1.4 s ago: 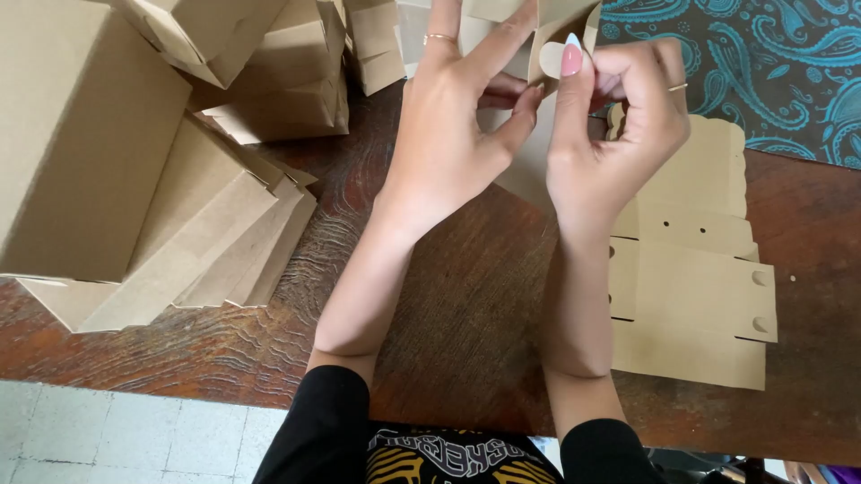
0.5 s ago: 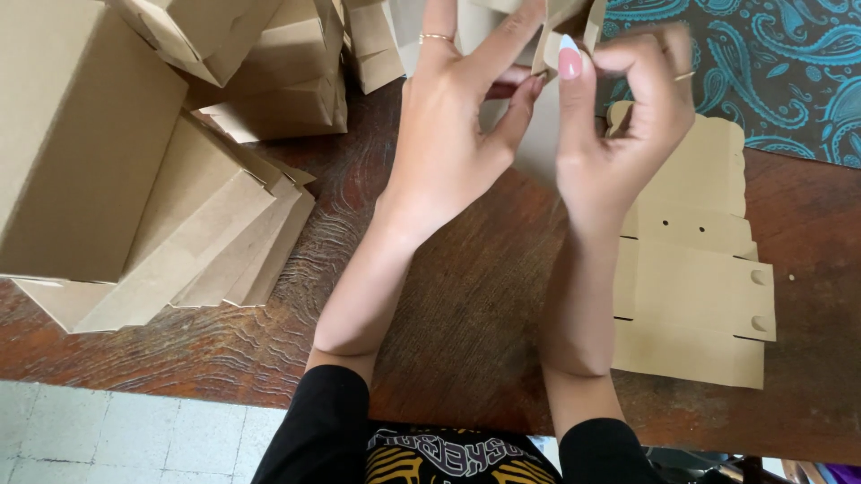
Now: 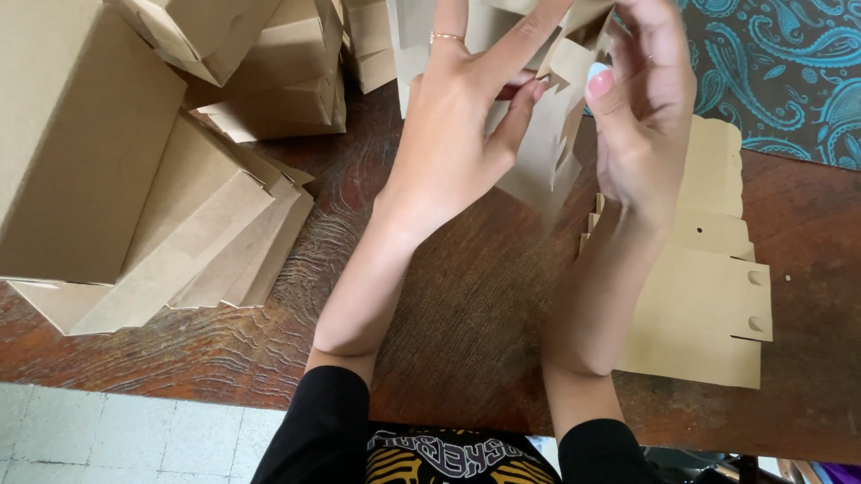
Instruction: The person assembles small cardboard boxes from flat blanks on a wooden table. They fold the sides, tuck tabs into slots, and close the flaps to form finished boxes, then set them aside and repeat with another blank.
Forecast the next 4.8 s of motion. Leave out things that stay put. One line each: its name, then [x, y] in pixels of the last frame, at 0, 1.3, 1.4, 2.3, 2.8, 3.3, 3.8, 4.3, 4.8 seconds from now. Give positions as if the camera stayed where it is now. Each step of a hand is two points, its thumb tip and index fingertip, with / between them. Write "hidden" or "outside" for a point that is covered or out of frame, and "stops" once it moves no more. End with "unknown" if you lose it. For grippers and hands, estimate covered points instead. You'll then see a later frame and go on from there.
small brown cardboard box: [538, 87] [577, 106] [584, 113] [541, 95] [548, 81] [552, 94] [530, 100] [518, 87] [522, 87]
right hand: [598, 71]/outside [694, 15]/outside [692, 13]/outside [550, 41]/[565, 94] [642, 21]/[620, 53] [582, 53]/[566, 26] [561, 60]/[546, 29] [541, 67]/[542, 32] [545, 66]/[539, 30]

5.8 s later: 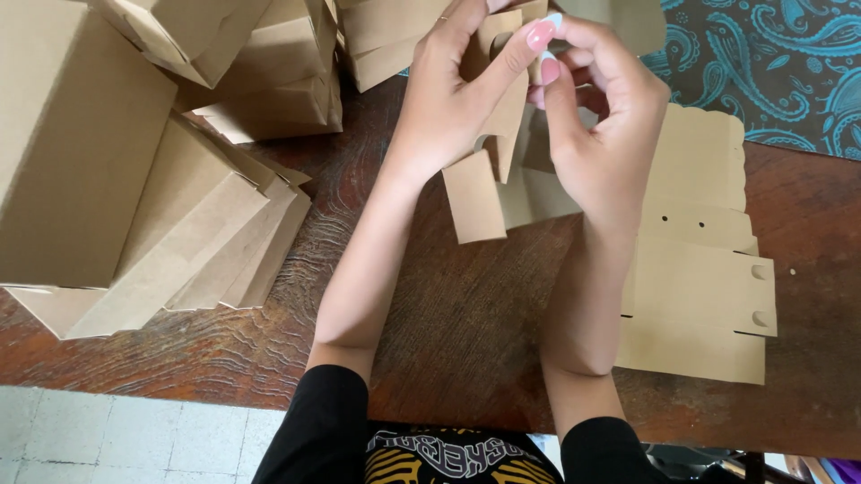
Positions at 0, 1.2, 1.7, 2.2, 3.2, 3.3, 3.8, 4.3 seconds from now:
small brown cardboard box: [527, 108] [557, 61] [574, 39] [535, 51] [524, 66] [523, 67] [524, 57] [522, 55]
left hand: [541, 32]/[522, 40] outside/[402, 34] [560, 48]/outside [482, 73]/[468, 111] [473, 101]/[466, 126] [478, 95]/[466, 120] [488, 83]/[478, 102] [492, 85]/[480, 98]
right hand: [553, 56]/[541, 31] [549, 145]/[555, 172] [557, 54]/[566, 103] [503, 87]/[515, 110] [496, 90]/[524, 112] [500, 87]/[525, 110] [513, 78]/[529, 101] [512, 81]/[521, 102]

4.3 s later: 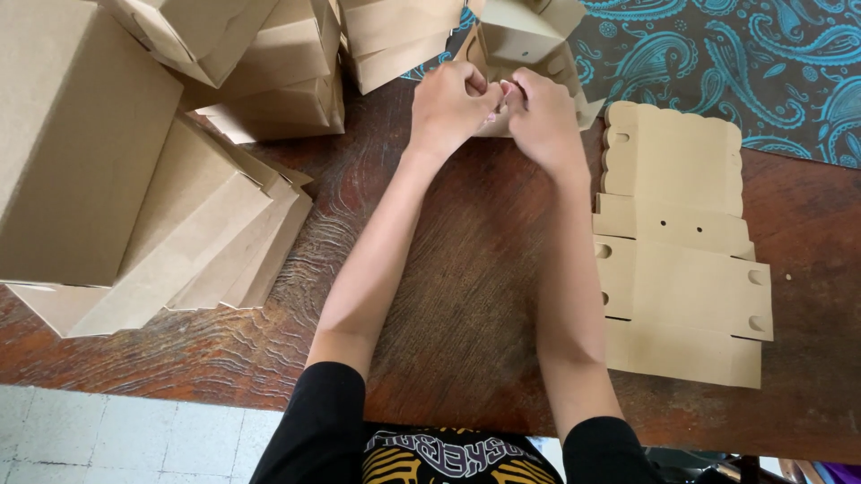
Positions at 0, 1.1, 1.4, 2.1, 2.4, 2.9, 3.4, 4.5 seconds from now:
small brown cardboard box: [525, 62] [521, 77] [520, 78] [513, 87] [513, 80] [510, 85] [513, 71] [508, 58]
left hand: [494, 91]/[483, 104] [466, 129]/[452, 132] [475, 127]/[450, 131] [446, 115]/[441, 115] [548, 145]/[532, 151] [558, 172]/[540, 172] [541, 142]/[521, 148] [537, 107]/[542, 60]
right hand: [515, 87]/[523, 108] [487, 126]/[486, 119] [488, 122]/[481, 119] [573, 78]/[586, 63] [553, 126]/[563, 145] [572, 116]/[570, 129] [567, 116]/[565, 134] [570, 74]/[568, 91]

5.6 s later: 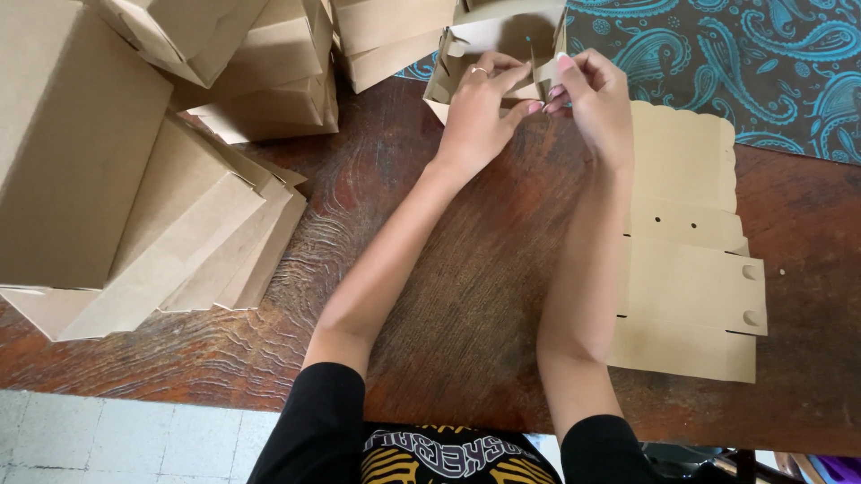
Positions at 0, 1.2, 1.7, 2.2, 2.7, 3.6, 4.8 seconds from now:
small brown cardboard box: [503, 54] [502, 82] [501, 103] [538, 79] [541, 79] [539, 76] [574, 58]
left hand: [535, 105]/[532, 68] [441, 90]/[442, 73] [466, 86]/[432, 61] [497, 76]/[487, 40] outside/[489, 4] [419, 27]/[427, 17] [443, 19]/outside
right hand: [563, 58]/[561, 82] [524, 124]/[542, 111] [537, 118]/[577, 130] [609, 48]/[609, 45] [627, 43]/[624, 26] [656, 39]/[625, 31] [759, 38]/outside

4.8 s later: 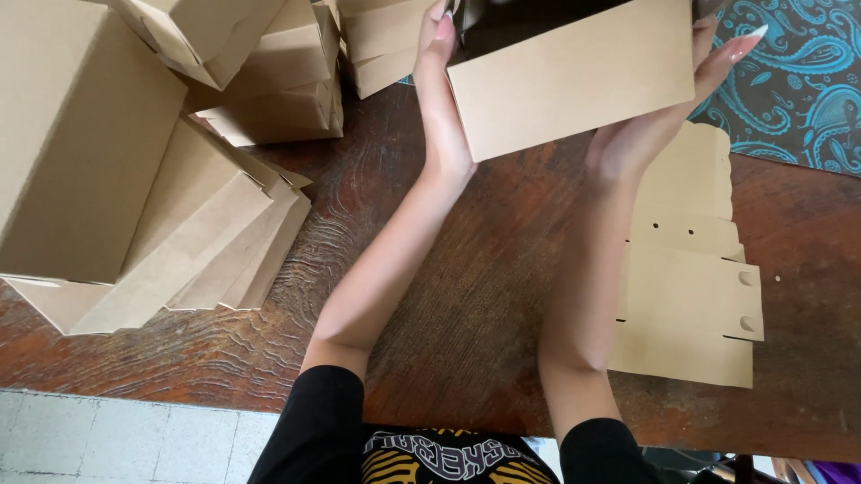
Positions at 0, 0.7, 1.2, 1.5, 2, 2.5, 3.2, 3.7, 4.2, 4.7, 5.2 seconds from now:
small brown cardboard box: [572, 65] [582, 67] [577, 71] [603, 79] [610, 72] [610, 77] [618, 86] hidden [599, 68] [555, 60] [547, 56]
left hand: [447, 26]/outside [454, 27]/[465, 2] [455, 27]/[460, 14] [480, 34]/[478, 4] [561, 145]/outside [544, 81]/outside [536, 68]/outside [565, 115]/outside [585, 168]/[559, 18] [476, 103]/outside [459, 88]/outside
right hand: [747, 47]/outside [752, 101]/outside [699, 67]/[671, 4] [726, 75]/[714, 10] [683, 92]/[717, 32] [698, 87]/[701, 20] [700, 76]/[706, 25] [671, 122]/[734, 11] [610, 120]/[672, 35] [576, 120]/[599, 66] [567, 108]/[579, 75]

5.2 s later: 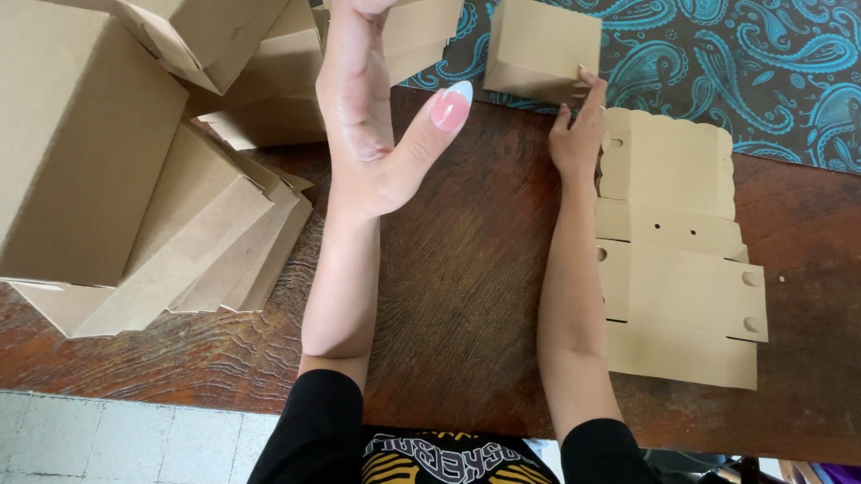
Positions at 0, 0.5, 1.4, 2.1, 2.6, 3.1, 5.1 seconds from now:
small brown cardboard box: [543, 51] [497, 47] [489, 43] stops
flat scalloped cardboard blank: [674, 251] [674, 251] [676, 251] [674, 251] [675, 249] [687, 239] hidden
left hand: [455, 83]/outside [463, 84]/[440, 4] [457, 90]/[438, 12] [453, 85]/[439, 10] [453, 85]/[438, 10] [451, 76]/[435, 5] [554, 163]/[592, 167]
right hand: [568, 106]/[580, 72] [524, 108]/[535, 64] [601, 131]/[648, 112] [633, 130]/[620, 139] [646, 130]/[645, 145] [708, 122]/[707, 125] unknown

